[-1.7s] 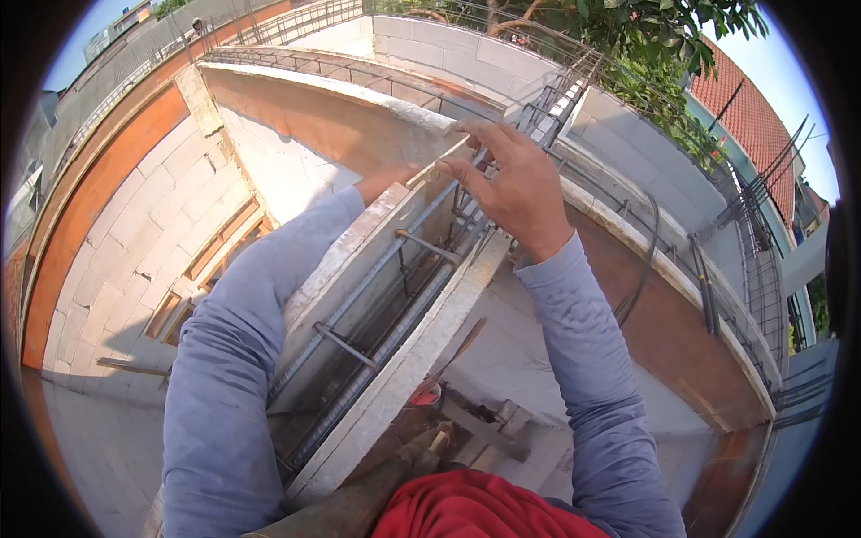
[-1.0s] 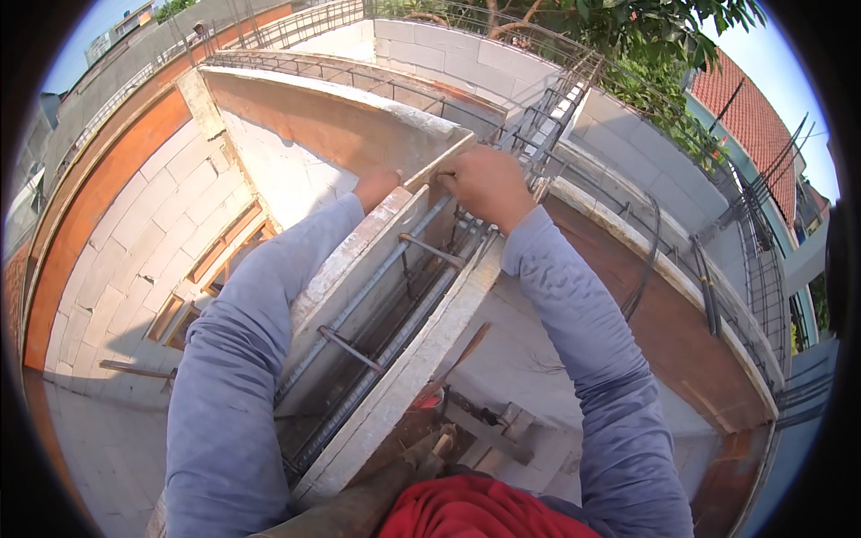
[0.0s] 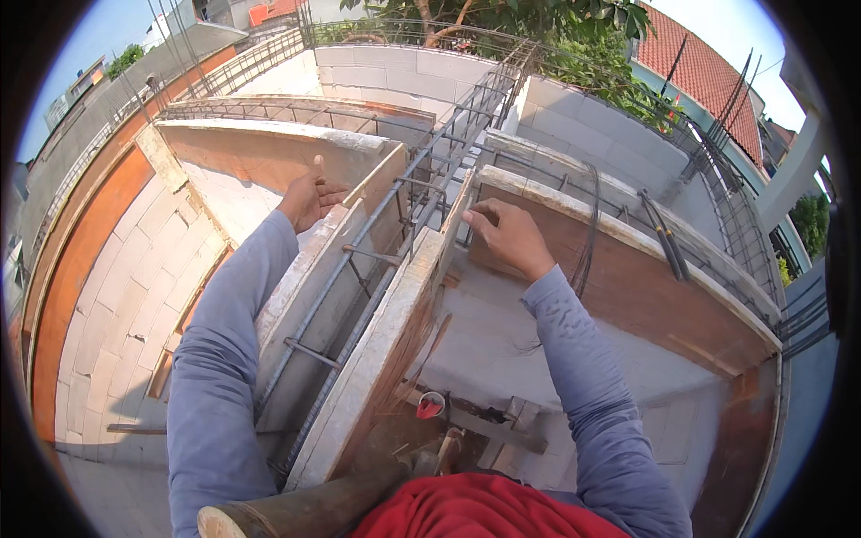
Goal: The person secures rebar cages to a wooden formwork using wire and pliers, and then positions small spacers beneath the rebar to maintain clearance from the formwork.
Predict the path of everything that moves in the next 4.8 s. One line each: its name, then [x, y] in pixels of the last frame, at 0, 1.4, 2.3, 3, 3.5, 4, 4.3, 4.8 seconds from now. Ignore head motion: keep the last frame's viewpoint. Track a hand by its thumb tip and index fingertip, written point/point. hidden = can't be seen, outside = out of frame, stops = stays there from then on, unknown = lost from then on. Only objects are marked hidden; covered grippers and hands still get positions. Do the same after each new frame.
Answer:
left hand: [324, 160]/[339, 181] [473, 210]/[489, 195] [459, 209]/[460, 202] [479, 198]/[476, 189] [471, 190]/[461, 184] [482, 186]/[475, 178] [472, 186]/[477, 181] [365, 142]/[371, 150]
right hand: [472, 211]/[478, 210] [471, 210]/[471, 213] [462, 213]/[461, 208] [461, 207]/[465, 203] [457, 215]/[457, 215] [445, 230]/[447, 229] [457, 217]/[456, 207] [459, 215]/[464, 204]

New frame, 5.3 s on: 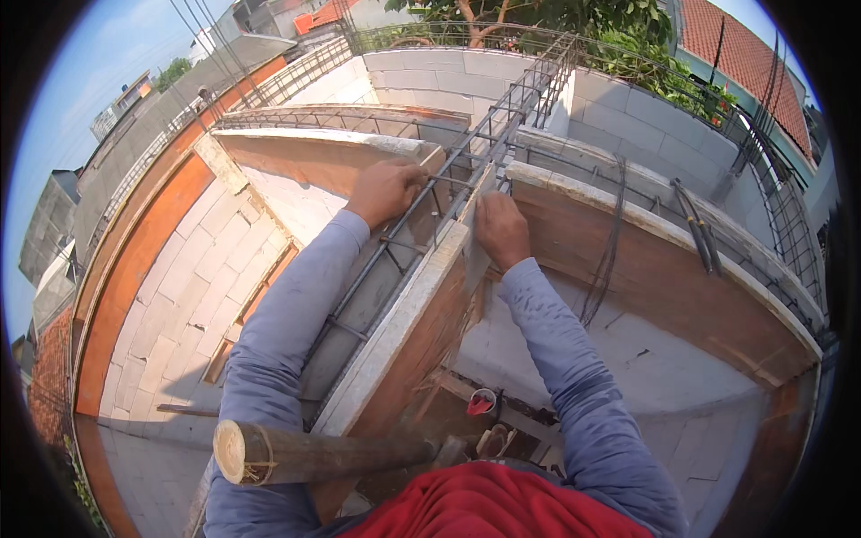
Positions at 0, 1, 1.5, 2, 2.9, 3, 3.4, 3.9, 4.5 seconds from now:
black pliers with yellow trim: [697, 226] [703, 223] [703, 218] [549, 253] [531, 285] [536, 268] [535, 222] [533, 205] [527, 209]
left hand: [419, 187]/[427, 168] [450, 184]/[458, 167] [448, 168]/[457, 139] [446, 266]/[413, 228] [449, 262]/[432, 225] [457, 259]/[439, 223] stops
right hand: [478, 203]/[484, 204] [684, 209]/[703, 209] [693, 208]/[705, 217] [541, 259]/[537, 241] [519, 286]/[521, 264] [523, 272]/[532, 249] [541, 244]/[536, 204] [544, 223]/[526, 185] [544, 223]/[532, 190]

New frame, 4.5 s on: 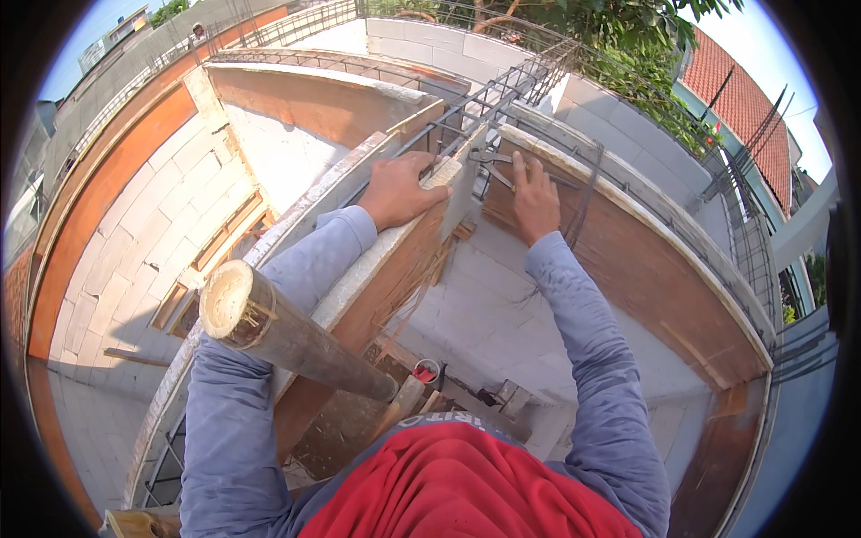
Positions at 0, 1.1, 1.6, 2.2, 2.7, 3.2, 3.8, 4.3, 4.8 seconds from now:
black pliers with yellow trim: [513, 167] [497, 205] [630, 206] [671, 220] stops
thin piece of tie wire: hidden hidden hidden hidden [477, 167] [467, 180] [483, 174] [489, 150] [485, 159]
left hand: [447, 192]/[434, 160] [448, 194]/[432, 162] [443, 196]/[428, 163] [442, 173]/[430, 155] [403, 124]/[385, 135] [405, 125]/[386, 135] [411, 123]/[394, 134] [405, 125]/[388, 136] [401, 129]/[396, 132]
right hand: [525, 184]/[520, 153] [494, 199]/[483, 213] [626, 211]/[616, 195] [634, 168]/[646, 155] [477, 172]/[483, 160] [475, 174]/[476, 177] [491, 163]/[488, 169] [492, 153]/[489, 160] [493, 157]/[490, 158]

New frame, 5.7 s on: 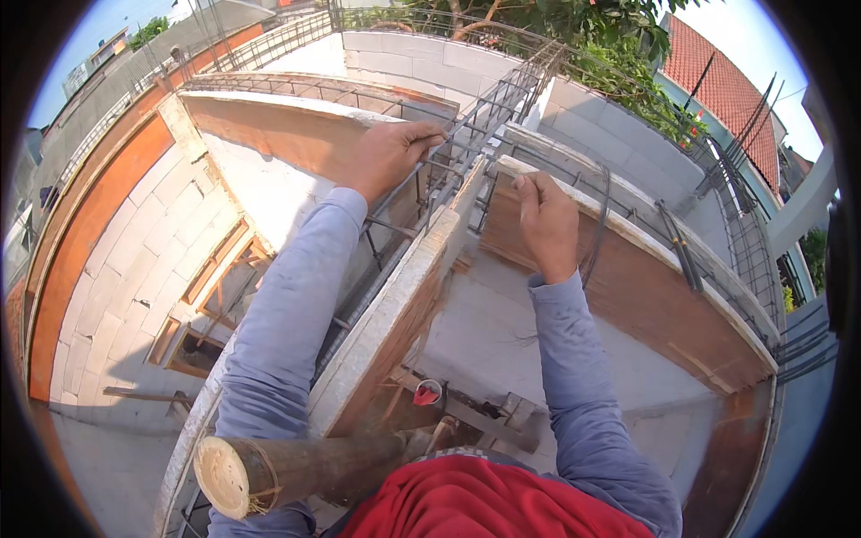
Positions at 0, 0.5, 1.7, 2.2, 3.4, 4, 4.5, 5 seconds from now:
thin piece of tie wire: [482, 156] [328, 61] [447, 161] [466, 196] [464, 216] [474, 208] [479, 211] [471, 213]
left hand: [436, 140]/[440, 135] [326, 79]/[348, 76] [440, 168]/[441, 151] [448, 184]/[456, 179] [461, 206]/[459, 181] [462, 210]/[468, 176] [473, 212]/[470, 177] [429, 135]/[414, 134]
right hand: [522, 179]/[521, 179] [476, 145]/[481, 136] [456, 173]/[455, 166] [479, 196]/[473, 206] [487, 213]/[474, 217] [477, 213]/[467, 214] [482, 217]/[471, 214] [484, 219]/[475, 214]

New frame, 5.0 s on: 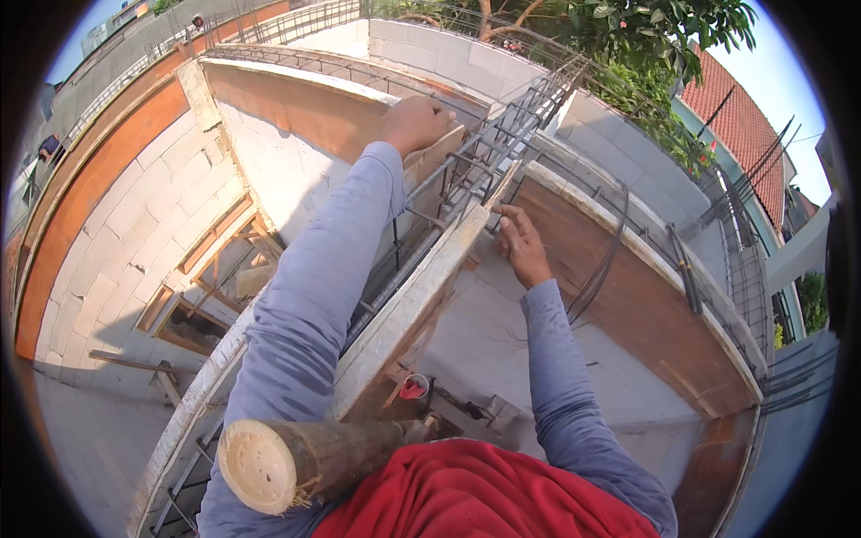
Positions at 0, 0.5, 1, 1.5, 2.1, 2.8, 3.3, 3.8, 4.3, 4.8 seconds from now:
thin piece of tie wire: [490, 211] [467, 199] [496, 209] [504, 201] [503, 194] [496, 192] [490, 186] [479, 170] [480, 180] [491, 187]
left hand: [459, 130]/[443, 127] [392, 141]/[395, 142] [482, 153]/[489, 151] [491, 191]/[503, 187] [494, 198]/[491, 194] [504, 186]/[504, 183] [491, 172]/[495, 167] [460, 148]/[467, 141] [451, 167]/[455, 169] [484, 174]/[468, 167]
right hand: [502, 219]/[493, 213] [491, 212]/[481, 205] [509, 219]/[501, 218] [504, 211]/[504, 211] [506, 198]/[512, 200] [493, 200]/[494, 199] [500, 192]/[491, 193] [499, 194]/[504, 193] [501, 191]/[496, 203] [498, 201]/[503, 198]

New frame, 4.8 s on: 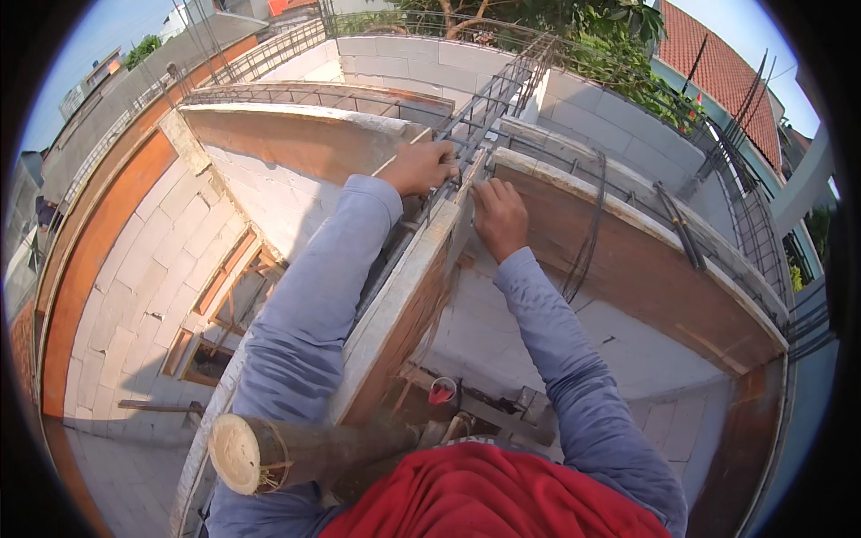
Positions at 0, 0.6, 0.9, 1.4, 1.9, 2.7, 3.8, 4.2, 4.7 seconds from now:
thin piece of tie wire: [467, 182] [444, 163] [430, 162] [439, 163] hidden hidden hidden hidden hidden
left hand: [458, 170]/[441, 166] [416, 141]/[410, 131] [398, 167]/[395, 155] [405, 159]/[413, 133] [420, 169]/[422, 168] [430, 170]/[446, 158] [478, 175]/[474, 170] [476, 191]/[477, 180] [395, 110]/[390, 86]
right hand: [475, 193]/[479, 190] [487, 201]/[494, 186] [479, 199]/[459, 175] [487, 214]/[461, 189] [479, 204]/[476, 179] [481, 196]/[486, 191] [525, 183]/[532, 175] [512, 169]/[521, 156] [507, 167]/[515, 153]

